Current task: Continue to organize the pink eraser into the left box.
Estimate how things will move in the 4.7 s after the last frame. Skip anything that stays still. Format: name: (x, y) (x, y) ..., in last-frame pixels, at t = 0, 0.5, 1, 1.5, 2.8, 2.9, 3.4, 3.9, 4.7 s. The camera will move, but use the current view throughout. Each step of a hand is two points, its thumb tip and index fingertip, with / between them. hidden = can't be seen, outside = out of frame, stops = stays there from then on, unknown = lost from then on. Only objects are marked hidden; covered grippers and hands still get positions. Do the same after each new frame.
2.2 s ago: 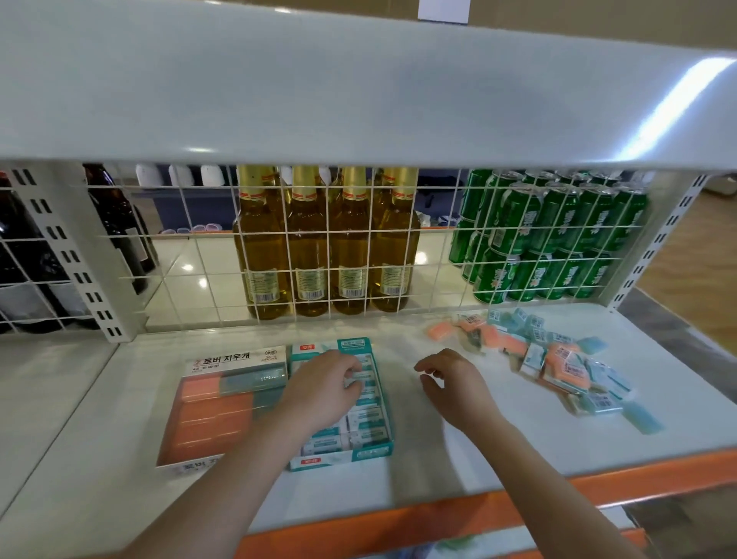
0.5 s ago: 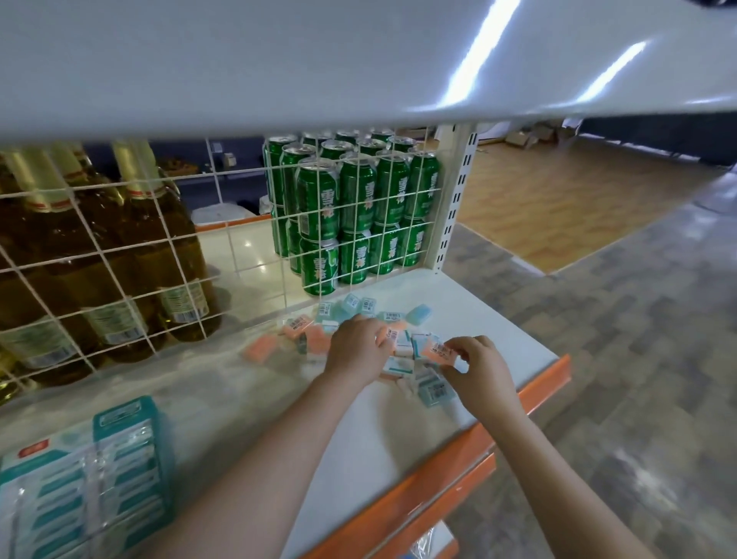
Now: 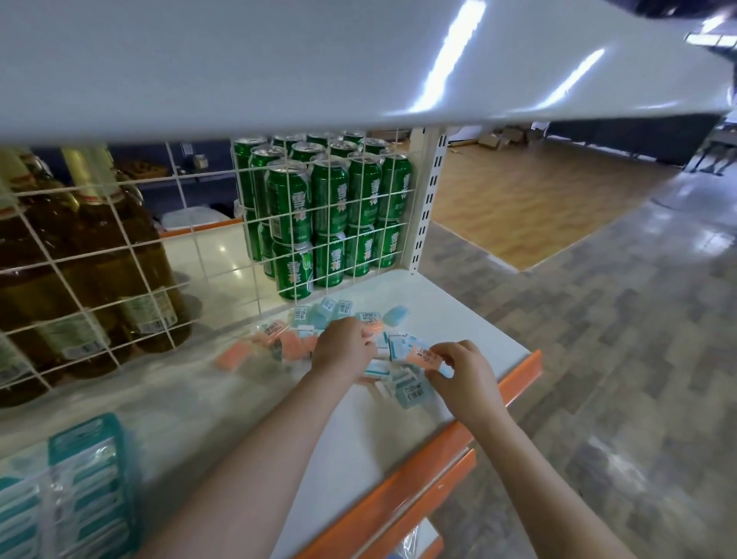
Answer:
pink eraser: (373, 331) (354, 355) (302, 392) (265, 423) (207, 453) (206, 453) (203, 464) (106, 491) outside
pink eraser: (424, 358) (397, 361) (347, 397) (315, 429) (255, 459) (254, 461) (233, 470) (152, 493) outside
left hand: (368, 340)/(365, 336) (336, 345)/(342, 341) (282, 391)/(294, 380) (244, 418)/(252, 406) (215, 460)/(226, 411) (218, 459)/(219, 407) (212, 470)/(211, 444) (120, 495)/(124, 455) outside
right hand: (426, 359)/(428, 341) (402, 360)/(403, 346) (366, 392)/(358, 371) (344, 399)/(333, 393) (309, 434)/(280, 413) (306, 435)/(277, 417) (286, 443)/(258, 419) (218, 457)/(201, 429) outside

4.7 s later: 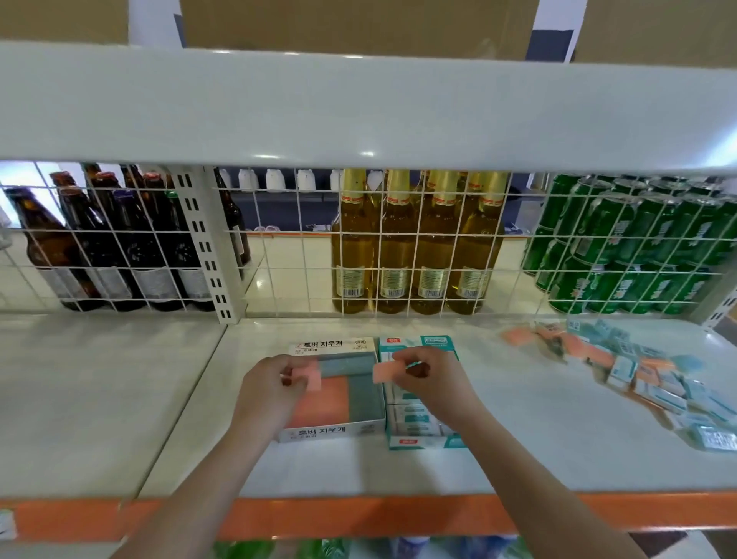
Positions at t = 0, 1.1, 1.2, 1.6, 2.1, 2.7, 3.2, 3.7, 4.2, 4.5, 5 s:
pink eraser: (388, 371) (366, 364) (366, 364) (358, 368) (351, 374) (342, 384) (308, 392) (298, 398) stops
left hand: (301, 377)/(311, 364) (298, 366)/(303, 357) (299, 367)/(303, 359) (296, 373)/(301, 359) (305, 374)/(310, 358) (303, 371)/(308, 364) (270, 386)/(282, 374) (273, 394)/(284, 386) (274, 401)/(286, 388) (277, 397)/(289, 388) (294, 370)/(307, 361)
right hand: (391, 367)/(390, 348) (371, 359)/(369, 340) (371, 359)/(368, 340) (363, 363)/(360, 346) (356, 366)/(354, 345) (349, 377)/(342, 358) (309, 396)/(298, 386) (312, 399)/(304, 398) (314, 394)/(304, 392) (311, 396)/(311, 401) (372, 352)/(365, 350)

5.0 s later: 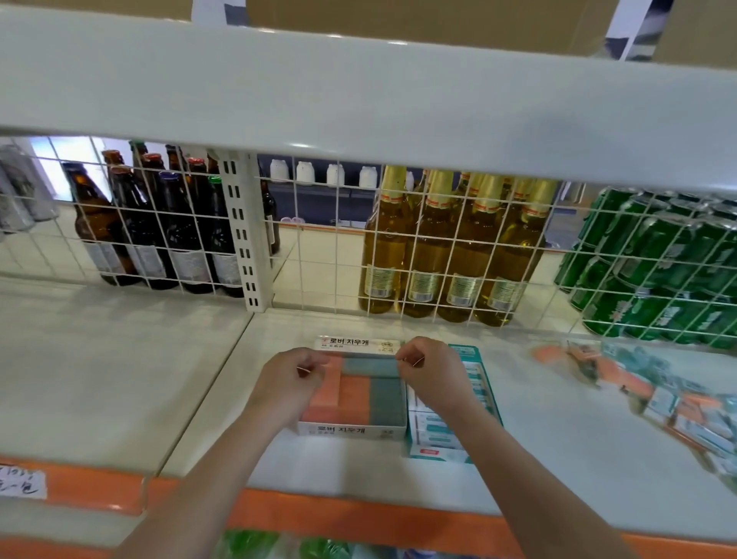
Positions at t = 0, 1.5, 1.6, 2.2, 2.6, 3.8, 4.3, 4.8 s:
white eraser with teal sleeve: hidden (714, 436) (714, 436) (717, 445) (689, 423) (586, 402) (573, 424) (593, 427)
white eraser with teal sleeve: hidden outside outside outside outside (662, 426) (649, 438) (651, 441)
left hand: (320, 365)/(334, 358) (666, 443)/(669, 426) (682, 438)/(687, 419) (706, 438)/(697, 418) (681, 422)/(669, 400) (594, 410)/(584, 397) (567, 405)/(568, 406) (565, 413)/(588, 403)
right hand: (400, 356)/(393, 354) outside outside outside (728, 477)/(735, 454) (670, 437)/(676, 419) (652, 446)/(660, 430) (657, 449)/(660, 427)

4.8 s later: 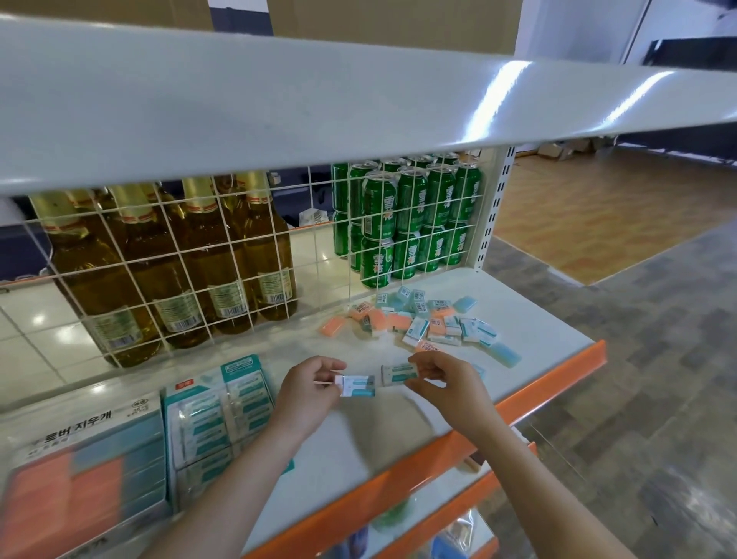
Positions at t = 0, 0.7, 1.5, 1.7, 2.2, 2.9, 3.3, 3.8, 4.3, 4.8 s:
white eraser with teal sleeve: (356, 386) (327, 392) (202, 428) (201, 448) (206, 465) (210, 465) (211, 462) (210, 456) (210, 451) hidden
white eraser with teal sleeve: (400, 373) (374, 384) (280, 409) (264, 428) (261, 432) (262, 438) (260, 436) (261, 433) hidden hidden
left hand: (337, 383)/(348, 367) (312, 394)/(324, 375) (186, 423)/(195, 400) (184, 440)/(192, 419) (191, 442)/(193, 428) (208, 461)/(200, 429) (213, 453)/(205, 440) (247, 410)/(252, 397) (347, 380)/(349, 372) (368, 336)/(367, 328)
right hand: (407, 377)/(406, 357) (384, 392)/(384, 369) (296, 410)/(292, 393) (280, 423)/(275, 407) (265, 423)/(265, 398) (260, 437)/(258, 408) (262, 432)/(261, 404) (327, 386)/(322, 379) (424, 365)/(417, 357) (434, 350)/(432, 344)

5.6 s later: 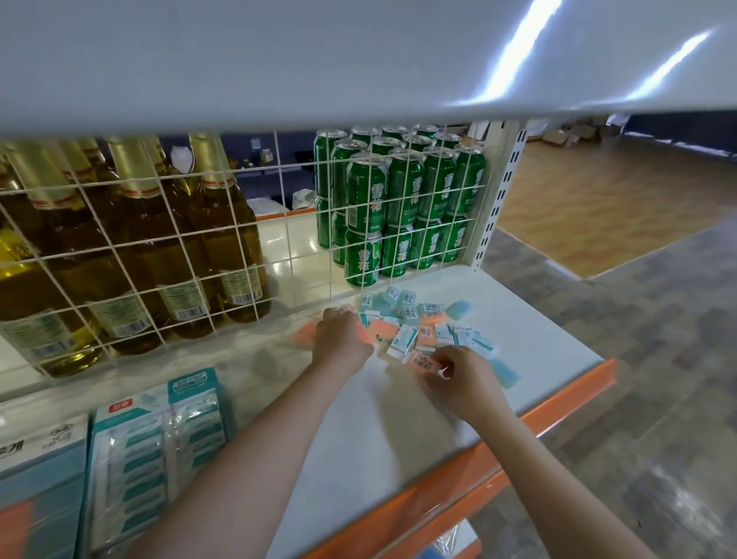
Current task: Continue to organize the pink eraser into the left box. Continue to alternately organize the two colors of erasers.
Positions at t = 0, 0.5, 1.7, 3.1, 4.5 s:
pink eraser: (363, 333) (341, 342) (285, 411) (221, 438) (191, 445)
pink eraser: (424, 364) (406, 364) (347, 403) (302, 423) (260, 429)
left hand: (367, 342)/(355, 319) (357, 356)/(341, 327) (285, 419)/(279, 399) (212, 431)/(205, 417) (177, 438)/(175, 421)
right hand: (431, 367)/(429, 357) (416, 371)/(413, 377) (366, 399)/(354, 391) (312, 414)/(299, 413) (286, 422)/(268, 410)

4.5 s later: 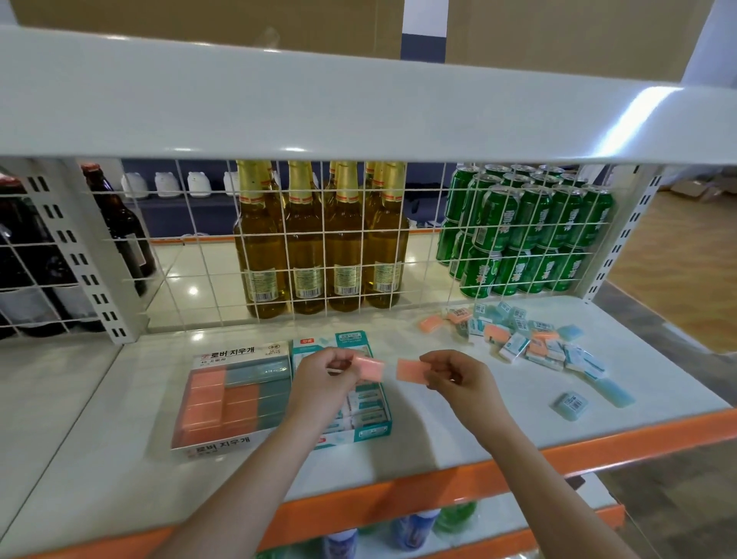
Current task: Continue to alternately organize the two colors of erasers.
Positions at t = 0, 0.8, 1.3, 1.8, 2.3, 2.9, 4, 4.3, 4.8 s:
pink eraser: (367, 369) (240, 380) (205, 399) (192, 431) (199, 431) stops
pink eraser: (413, 371) (316, 372) (291, 371) (265, 388) (266, 392) (255, 401) (224, 376) (206, 378) (201, 379)
left hand: (360, 362)/(360, 350) (227, 376)/(228, 365) (187, 395)/(196, 382) (181, 421)/(187, 418) (181, 430)/(187, 413) (183, 436)/(177, 414) (183, 379)/(185, 369) (180, 383)/(186, 371) (179, 390)/(184, 375)
right hand: (429, 373)/(420, 359) (327, 365)/(319, 358) (301, 361)/(293, 356) (275, 377)/(265, 368) (274, 381)/(264, 372) (263, 387)/(255, 381) (239, 361)/(231, 354) (220, 374)/(213, 360) (217, 369)/(210, 362)

